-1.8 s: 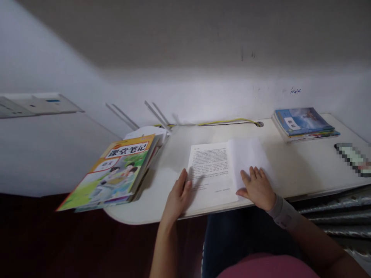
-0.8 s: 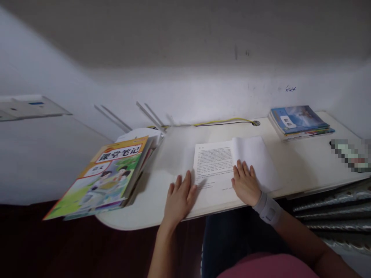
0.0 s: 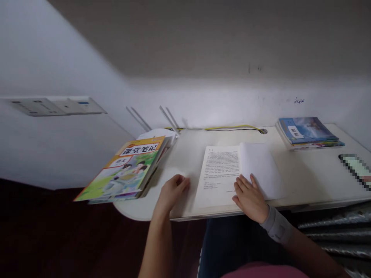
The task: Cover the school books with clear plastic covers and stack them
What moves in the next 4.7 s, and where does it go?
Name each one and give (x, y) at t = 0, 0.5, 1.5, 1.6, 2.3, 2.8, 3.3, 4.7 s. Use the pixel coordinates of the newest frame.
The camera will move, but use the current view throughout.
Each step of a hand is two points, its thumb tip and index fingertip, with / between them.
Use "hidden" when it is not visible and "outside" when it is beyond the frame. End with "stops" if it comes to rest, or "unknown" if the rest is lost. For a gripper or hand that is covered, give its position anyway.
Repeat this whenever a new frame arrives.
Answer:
green biology textbook with monkeys: (240, 176) (260, 159) (264, 169) (264, 169) (264, 170) (266, 171) (258, 172) (256, 172)
clear plastic book cover: (232, 178) (245, 164) (234, 173) (237, 175) stops
left hand: (190, 179)/(186, 185) (230, 150)/(232, 154) (252, 186)/(244, 172) (251, 186)/(243, 172) (250, 186)/(242, 172) (246, 184)/(243, 170) (213, 182)/(209, 168) (223, 202)/(214, 187)
right hand: (233, 197)/(233, 185) (276, 150)/(257, 147) (279, 170)/(275, 164) (282, 167)/(281, 160) (286, 171)/(281, 165) (255, 180)/(250, 166) (226, 182)/(226, 172) (221, 192)/(221, 177)

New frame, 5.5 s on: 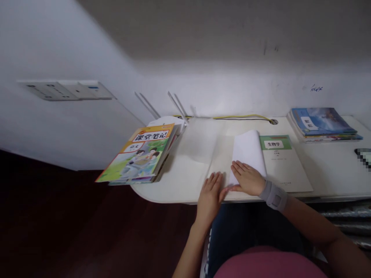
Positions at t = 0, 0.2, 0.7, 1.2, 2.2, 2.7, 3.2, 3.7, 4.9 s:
left hand: (226, 188)/(223, 175) (225, 188)/(223, 175) (230, 190)/(225, 176) (227, 188)/(223, 174) (231, 188)/(231, 172) (258, 194)/(265, 182) (260, 196)/(264, 183) (266, 187)/(265, 173) (219, 185)/(209, 172)
right hand: (230, 188)/(231, 167) (227, 196)/(229, 171) (234, 175)/(235, 158) (232, 175)/(233, 158) (256, 142)/(254, 134) (249, 143)/(250, 133) (246, 150)/(247, 137) (245, 151)/(247, 137) (237, 202)/(232, 184)

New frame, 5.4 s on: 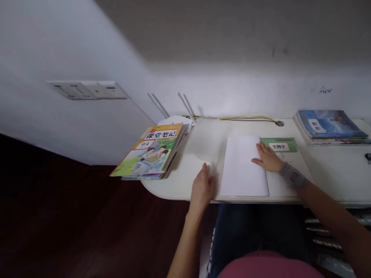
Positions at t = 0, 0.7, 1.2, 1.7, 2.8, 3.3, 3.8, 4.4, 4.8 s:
clear plastic book cover: (257, 168) (256, 168) (239, 163) (260, 169) (261, 162) (263, 164) (265, 164) (263, 164) (261, 165)
left hand: (212, 178)/(207, 165) (212, 172)/(207, 166) (225, 170)/(228, 157) (265, 173)/(260, 155) (238, 139)/(235, 137) (258, 153)/(247, 144) (251, 154)/(247, 145) (251, 152)/(247, 143) (237, 148)/(236, 142)
right hand: (251, 160)/(257, 145) (247, 162)/(252, 148) (261, 193)/(259, 173) (286, 169)/(283, 170) (285, 141)/(283, 141) (289, 140)/(285, 138) (274, 156)/(275, 145) (265, 156)/(263, 146) (271, 153)/(269, 145)

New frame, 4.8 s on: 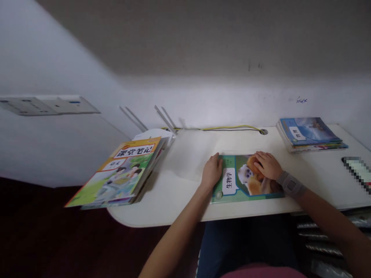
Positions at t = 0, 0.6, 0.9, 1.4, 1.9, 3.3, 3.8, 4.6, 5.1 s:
green biology textbook with monkeys: (246, 177) (247, 175) (246, 175) (248, 176) (248, 177) (301, 132) (304, 131) (308, 130) (308, 130)
clear plastic book cover: (246, 177) (247, 175) (246, 175) (248, 176) (248, 177) (301, 132) (304, 131) (308, 130) (308, 130)
left hand: (221, 161)/(220, 154) (225, 156)/(224, 153) (223, 155)/(220, 160) (223, 157)/(218, 161) (229, 154)/(223, 156) (275, 141)/(275, 137) unknown
right hand: (256, 163)/(254, 155) (263, 157)/(259, 151) (272, 151)/(272, 155) (267, 150)/(271, 156) (263, 161)/(261, 155) (266, 158)/(263, 156) (265, 159)/(262, 152) (269, 159)/(264, 155) (269, 160)/(266, 155)

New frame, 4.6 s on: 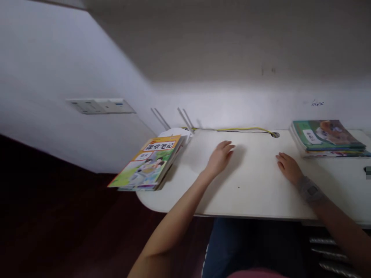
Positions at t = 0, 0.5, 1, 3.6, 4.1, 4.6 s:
clear plastic book cover: (210, 152) (205, 154) (205, 153) (252, 174) stops
yellow Chinese class notes book: (148, 161) (148, 161) (148, 161) (253, 175) (250, 175) (231, 172)
left hand: (231, 151)/(235, 147) (208, 172)/(206, 169) (198, 164)/(199, 165) (232, 173)/(234, 164) (231, 175)/(232, 170) (210, 175)/(212, 170)
right hand: (280, 162)/(275, 157) (281, 163)/(277, 157) (277, 162)/(275, 154) (283, 192)/(279, 181) stops

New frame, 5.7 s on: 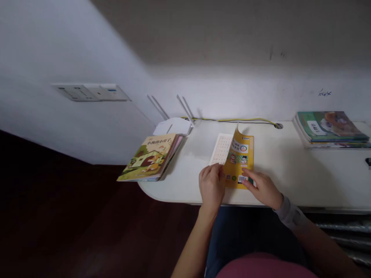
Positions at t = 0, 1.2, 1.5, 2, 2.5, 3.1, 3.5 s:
yellow Chinese class notes book: (235, 161) (234, 157) (233, 158) (243, 160) (249, 161) (249, 163) (250, 163)
left hand: (220, 170)/(223, 168) (232, 185)/(223, 171) (240, 188)/(237, 172) (264, 184)/(274, 173) (280, 186)/(286, 177) (284, 185)/(286, 178) (289, 194)/(290, 179)
right hand: (242, 181)/(239, 173) (232, 168)/(236, 172) (240, 161)/(241, 170) (281, 185)/(281, 172) (286, 184)/(285, 171) (288, 183)/(287, 168) (291, 182)/(289, 168)

